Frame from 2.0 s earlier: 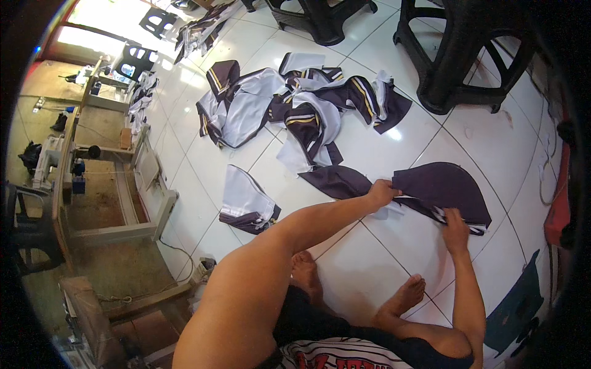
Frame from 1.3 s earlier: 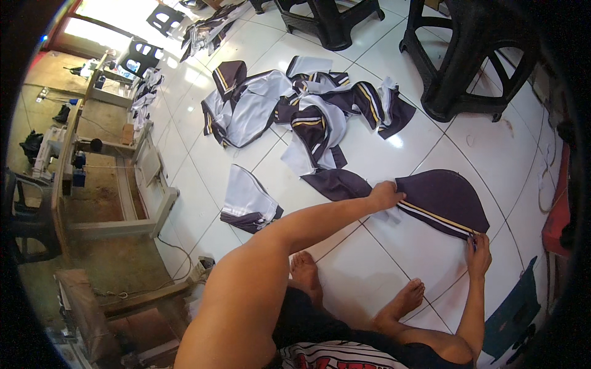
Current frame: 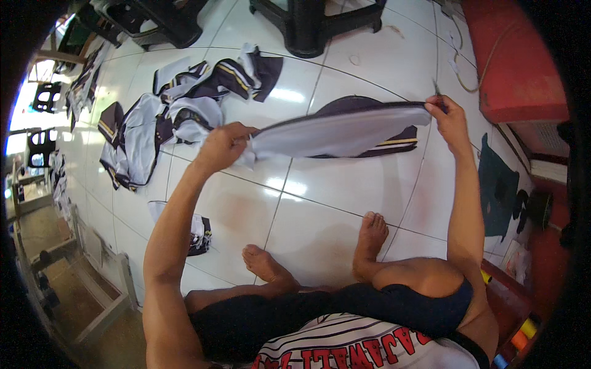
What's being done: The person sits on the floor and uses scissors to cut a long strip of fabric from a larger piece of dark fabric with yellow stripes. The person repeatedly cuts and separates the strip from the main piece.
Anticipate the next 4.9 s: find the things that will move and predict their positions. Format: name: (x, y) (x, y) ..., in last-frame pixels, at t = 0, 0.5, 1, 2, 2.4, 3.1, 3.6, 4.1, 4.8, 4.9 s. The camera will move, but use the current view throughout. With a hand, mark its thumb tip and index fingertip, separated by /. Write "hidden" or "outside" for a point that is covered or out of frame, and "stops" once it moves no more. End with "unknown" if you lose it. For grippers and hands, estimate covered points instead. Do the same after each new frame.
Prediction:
small thread scissors: (440, 99) (431, 143) (327, 151) (380, 123) (440, 101) (410, 136) (307, 157) (304, 154) (426, 93) (471, 85)
dark striped fabric piece: (337, 132) (364, 122) (350, 114) (350, 114) (350, 114) hidden hidden hidden hidden hidden
dark striped fabric piece: hidden (224, 143) (228, 145) (326, 155) (354, 132) (358, 128) stops
dark striped fabric piece: hidden hidden hidden (218, 148) (243, 166) (230, 150) (227, 152) (228, 152) (353, 132) (373, 110)
dark striped fabric piece: hidden hidden hidden hidden hidden hidden hidden hidden (242, 138) (258, 134)
left hand: (243, 142)/(255, 131) (275, 154)/(284, 141) (288, 154)/(284, 152) (306, 155)/(301, 145) (262, 148)/(257, 140) (281, 157)/(283, 152) (281, 159)/(283, 157) (284, 158)/(286, 157) (296, 160)/(294, 161) (277, 165)/(275, 163)
right hand: (427, 103)/(427, 102) (425, 143)/(426, 139) (330, 157)/(333, 144) (366, 131)/(366, 126) (432, 103)/(429, 98) (405, 143)/(410, 135) (319, 165)/(319, 156) (315, 165)/(318, 156) (404, 98)/(404, 87) (449, 80)/(451, 72)

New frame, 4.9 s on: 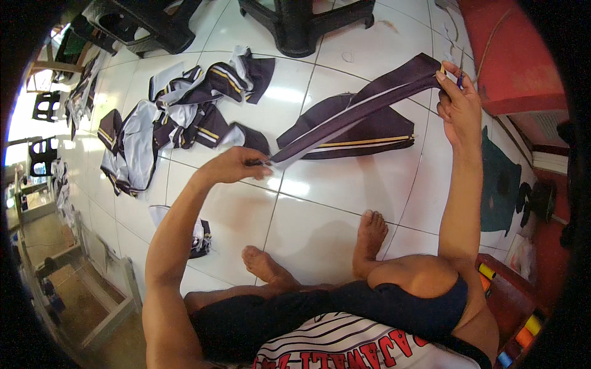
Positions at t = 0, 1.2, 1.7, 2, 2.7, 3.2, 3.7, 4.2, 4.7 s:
small thread scissors: (460, 77) (294, 154) (314, 144) (311, 146) (313, 141) (349, 120) (406, 81) (400, 84) (397, 87)
dark striped fabric piece: (360, 108) (363, 125) stops
dark striped fabric piece: (248, 138) (249, 153) (285, 154) (280, 154) (291, 151) (295, 146) (315, 117) (320, 112) (318, 117)
left hand: (267, 168)/(265, 166) (280, 160)/(277, 157) (291, 160)/(288, 155) (279, 152)/(275, 148) (302, 164)/(302, 150) (275, 152)/(269, 144) (248, 143)/(243, 138) stops
right hand: (436, 73)/(438, 65) (312, 164)/(310, 153) (299, 160)/(302, 136) (301, 158)/(310, 146) (305, 159)/(305, 148) (342, 126)/(343, 115) (408, 90)/(410, 83) (401, 93)/(404, 88) (404, 97)/(403, 89)

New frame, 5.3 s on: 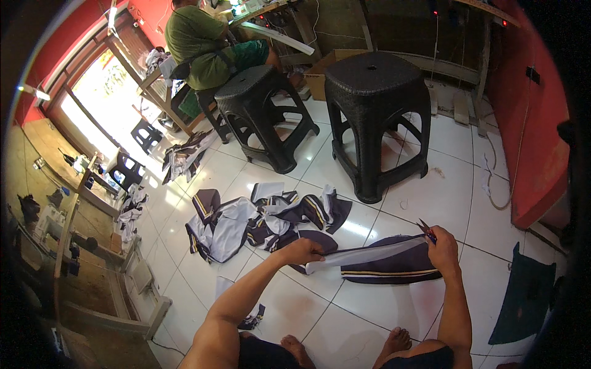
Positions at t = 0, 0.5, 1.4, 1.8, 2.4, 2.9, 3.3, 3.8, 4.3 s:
small thread scissors: (428, 232) (422, 234) (401, 254) (404, 253) (403, 254) (407, 252) (390, 260) (406, 244) (450, 218)
dark striped fabric piece: (371, 252) (382, 252) (379, 264) (375, 259) (375, 259) (377, 258) (372, 262) (370, 266) (384, 249)
dark striped fabric piece: (314, 243) (315, 256) (300, 248) (300, 248) (300, 248) (300, 248) (300, 248) (300, 248) (305, 239)
left hand: (324, 262)/(320, 255) (331, 260)/(332, 253) (365, 247)/(368, 218) (100, 192)/(53, 171) (75, 278)/(57, 275) (74, 246)/(58, 235) (345, 252)/(353, 223) (358, 272)/(352, 268) (332, 268)/(321, 264)
right hand: (429, 239)/(431, 234) (421, 242)/(422, 236) (397, 257)/(400, 248) (396, 256)/(400, 248) (395, 257)/(400, 249) (399, 256)/(404, 248) (381, 266)/(383, 256) (397, 252)/(401, 244) (443, 221)/(444, 220)

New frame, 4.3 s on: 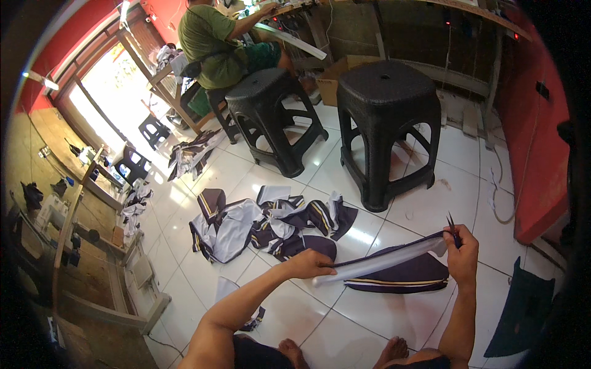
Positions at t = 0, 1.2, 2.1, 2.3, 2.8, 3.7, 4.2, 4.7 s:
small thread scissors: (454, 232) (461, 239) (442, 277) (440, 276) (352, 285) (363, 281) (363, 282) (440, 246)
dark striped fabric piece: (388, 259) (394, 261) (398, 272) (397, 272) (404, 268) stops
dark striped fabric piece: (312, 247) (300, 252) (317, 256) (316, 257) (315, 257) (341, 272) (350, 277) (380, 270)
left hand: (336, 275)/(325, 271) (324, 269)/(322, 266) (338, 286)/(338, 285) (338, 286)/(339, 285) (339, 285)/(339, 282) (349, 289)/(350, 283) (352, 285)/(351, 279) (329, 284)/(326, 280)
right hand: (448, 234)/(448, 233) (451, 242)/(450, 246) (440, 281)/(444, 279) (437, 279)/(444, 278) (358, 293)/(361, 287) (355, 289)/(359, 284) (354, 289)/(359, 284) (432, 249)/(433, 247)

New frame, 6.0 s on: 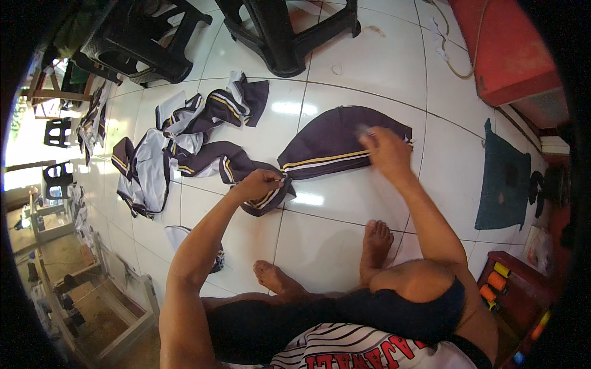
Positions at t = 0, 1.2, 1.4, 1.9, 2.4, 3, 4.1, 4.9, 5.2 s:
small thread scissors: (366, 134) (305, 171) (304, 163) (308, 149) (313, 159) (357, 111) (419, 91) (412, 96) (412, 95)
dark striped fabric piece: (259, 184) (266, 191) (262, 189) (277, 177) (285, 178) (305, 161) (330, 126) (328, 131) (328, 132)
left hand: (282, 186)/(279, 186) (289, 180)/(289, 180) (290, 172)/(290, 167) (298, 176)/(292, 163) (294, 177)/(295, 168) (278, 179)/(273, 173) (246, 170)/(241, 165) (254, 168)/(251, 164) (254, 169)/(251, 163)
right hand: (362, 145)/(371, 136) (298, 179)/(304, 177) (298, 173)/(304, 172) (301, 161)/(303, 149) (302, 169)/(308, 155) (347, 120)/(353, 120) (410, 94)/(408, 100) (403, 103)/(402, 102) (403, 103)/(402, 103)

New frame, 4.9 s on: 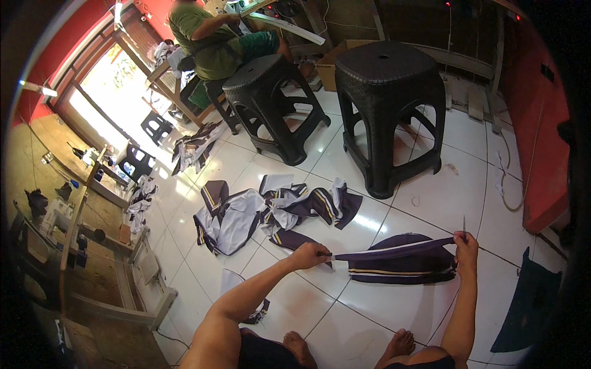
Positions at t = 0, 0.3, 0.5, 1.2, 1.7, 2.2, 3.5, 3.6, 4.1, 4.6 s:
small thread scissors: (464, 231) (464, 230) (464, 231) (457, 262) (434, 261) (355, 276) (363, 278) (364, 278) (364, 280) (407, 258)
dark striped fabric piece: (395, 249) (395, 250) (395, 250) (407, 255) stops
dark striped fabric piece: (295, 241) (295, 241) (295, 241) (311, 247) (314, 248) (318, 247) (334, 271) (334, 271) (340, 273) (366, 275)
left hand: (329, 260)/(327, 256) (329, 261)/(328, 255) (328, 261)/(327, 255) (338, 274)/(339, 270) (344, 278)/(344, 276) (345, 277)/(345, 273) (349, 286)/(349, 280) (349, 287)/(349, 281) (352, 287)/(352, 283) (340, 277)/(337, 273)
right hand: (456, 236)/(456, 235) (456, 236)/(455, 236) (456, 236)/(455, 237) (453, 263)/(456, 264) (430, 268)/(439, 261) (363, 285)/(364, 281) (355, 284)/(359, 280) (356, 285)/(361, 281) (357, 287)/(362, 283) (397, 263)/(401, 259)

